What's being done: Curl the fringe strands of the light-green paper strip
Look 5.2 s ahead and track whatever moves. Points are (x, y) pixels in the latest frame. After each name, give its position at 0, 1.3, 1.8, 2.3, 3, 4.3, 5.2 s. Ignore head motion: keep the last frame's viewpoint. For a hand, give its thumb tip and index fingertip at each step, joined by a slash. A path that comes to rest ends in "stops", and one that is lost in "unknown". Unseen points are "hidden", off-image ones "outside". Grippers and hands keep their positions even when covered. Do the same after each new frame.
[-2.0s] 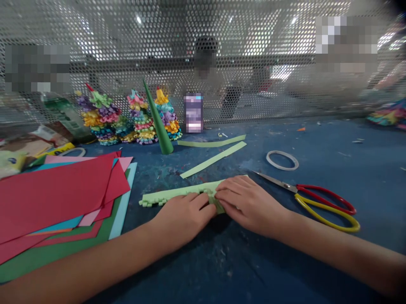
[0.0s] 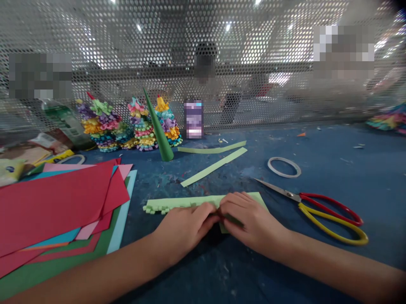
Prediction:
left hand: (215, 218)/(212, 216) (214, 223)/(210, 222) (214, 221)/(210, 218) (216, 222)/(211, 219) (218, 220)/(214, 219) (216, 223)/(216, 227) (209, 221)/(210, 220)
right hand: (224, 216)/(224, 221) (228, 221)/(227, 226) (225, 219)/(227, 225) (225, 220)/(226, 226) (224, 218)/(222, 222) (228, 224)/(224, 226) (225, 217)/(224, 222)

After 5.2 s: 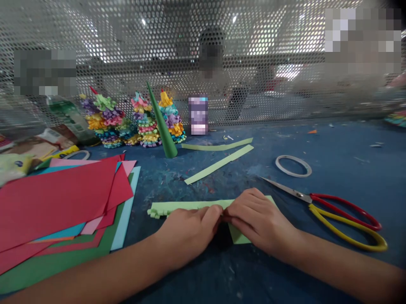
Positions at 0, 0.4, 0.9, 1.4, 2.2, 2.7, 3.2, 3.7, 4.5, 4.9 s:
light-green fringed paper strip: (213, 208) (213, 208) (212, 208) (213, 209) (213, 211) (214, 212) (213, 212) (211, 211) (214, 215) (212, 217)
left hand: (214, 220)/(214, 219) (215, 223)/(218, 221) (217, 220)/(217, 219) (215, 220)/(214, 219) (220, 225)/(217, 221) (221, 229)/(218, 226) (220, 226)/(218, 220) (217, 222)/(218, 219) (221, 227)/(217, 227) (220, 231)/(221, 221)
right hand: (231, 216)/(230, 222) (229, 218)/(231, 224) (231, 218)/(229, 221) (231, 215)/(228, 220) (234, 215)/(231, 222) (235, 222)/(232, 227) (234, 220)/(231, 225) (236, 223)/(231, 225) (238, 225)/(230, 224) (234, 225)/(233, 227)

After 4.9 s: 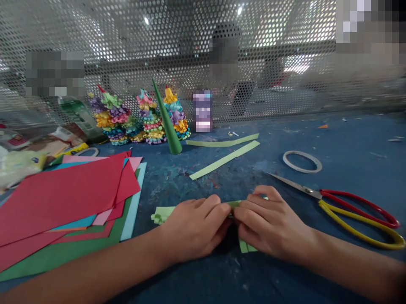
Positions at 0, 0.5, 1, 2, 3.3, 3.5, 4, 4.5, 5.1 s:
light-green fringed paper strip: (218, 210) (215, 210) (208, 209) (202, 193) (206, 200) (205, 201) (202, 204) stops
left hand: (226, 224)/(227, 215) (223, 219)/(226, 215) (217, 213)/(220, 205) (219, 217)/(220, 216) (229, 224)/(221, 221) (228, 224)/(224, 219) (225, 223)/(220, 224) (221, 227)/(220, 224) (221, 230)/(227, 224)
right hand: (239, 218)/(238, 220) (240, 220)/(242, 226) (235, 214)/(240, 220) (238, 206)/(225, 199) (235, 220)/(236, 226) (236, 217)/(239, 221) (236, 219)/(235, 223) stops

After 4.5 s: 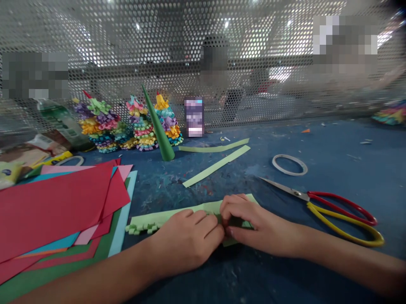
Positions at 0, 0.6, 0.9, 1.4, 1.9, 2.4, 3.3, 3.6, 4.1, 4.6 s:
left hand: (217, 237)/(216, 234) (217, 241)/(223, 233) (218, 240)/(223, 231) (216, 233)/(217, 230) (218, 230)/(213, 230) (215, 234)/(222, 224) (221, 229)/(216, 225) (219, 232)/(219, 229) stops

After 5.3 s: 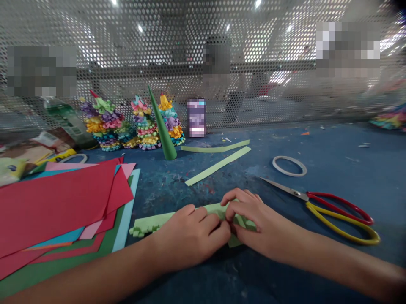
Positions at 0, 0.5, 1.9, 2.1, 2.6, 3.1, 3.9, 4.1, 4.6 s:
light-green fringed paper strip: (199, 215) (196, 216) (198, 221) (200, 222) (203, 222) (204, 222) (209, 223) stops
left hand: (218, 233)/(223, 226) (218, 228)/(216, 230) (215, 221)/(215, 222) (217, 223)/(216, 224) (218, 223)/(215, 224) (218, 221)/(215, 220) (220, 222)/(213, 222) (219, 221)/(212, 221) (225, 236)/(219, 222)
right hand: (237, 225)/(232, 228) (236, 224)/(230, 228) (228, 220)/(228, 224) (227, 222)/(231, 226) (232, 223)/(230, 225) (229, 222)/(229, 224) (230, 228)/(226, 224) (228, 224)/(225, 221) (233, 221)/(227, 222)

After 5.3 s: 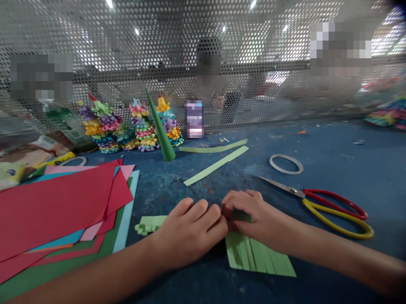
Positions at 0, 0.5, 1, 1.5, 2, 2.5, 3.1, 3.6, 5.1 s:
light-green fringed paper strip: (208, 224) (208, 225) (208, 225) (213, 228) (211, 223) (208, 201) (198, 193) (197, 191) (194, 191)
left hand: (217, 224)/(221, 219) (217, 228)/(222, 219) (219, 231)/(225, 222) (220, 235)/(226, 224) (221, 231)/(221, 221) (187, 198)/(175, 204) (213, 213)/(209, 204) (216, 211)/(210, 211) (212, 211)/(209, 209)
right hand: (228, 221)/(229, 222) (231, 221)/(228, 223) (240, 220)/(226, 223) (233, 220)/(228, 217) (239, 215)/(235, 219) (239, 191)/(233, 191) (241, 183)/(229, 178) (240, 183)/(226, 176) (230, 198)/(222, 192)

